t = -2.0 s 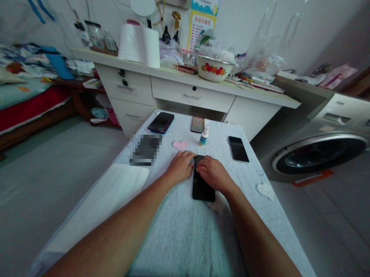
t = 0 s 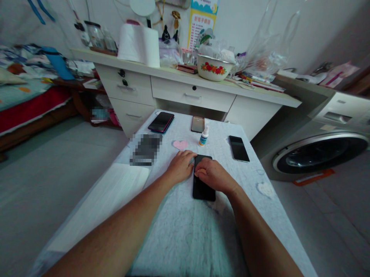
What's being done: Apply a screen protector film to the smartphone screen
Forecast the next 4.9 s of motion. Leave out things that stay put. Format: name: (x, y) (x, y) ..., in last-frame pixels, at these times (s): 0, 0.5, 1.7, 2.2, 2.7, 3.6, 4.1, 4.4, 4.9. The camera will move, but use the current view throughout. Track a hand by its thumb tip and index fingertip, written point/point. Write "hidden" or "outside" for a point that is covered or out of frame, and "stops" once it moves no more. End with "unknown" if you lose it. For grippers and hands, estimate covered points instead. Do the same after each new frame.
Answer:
right hand: (199, 171)/(197, 177) (199, 170)/(198, 176) (206, 162)/(204, 164) (201, 164)/(200, 167) (199, 167)/(197, 172) (201, 164)/(200, 167) (201, 165)/(200, 168) (202, 164)/(200, 168) (206, 163)/(205, 167)

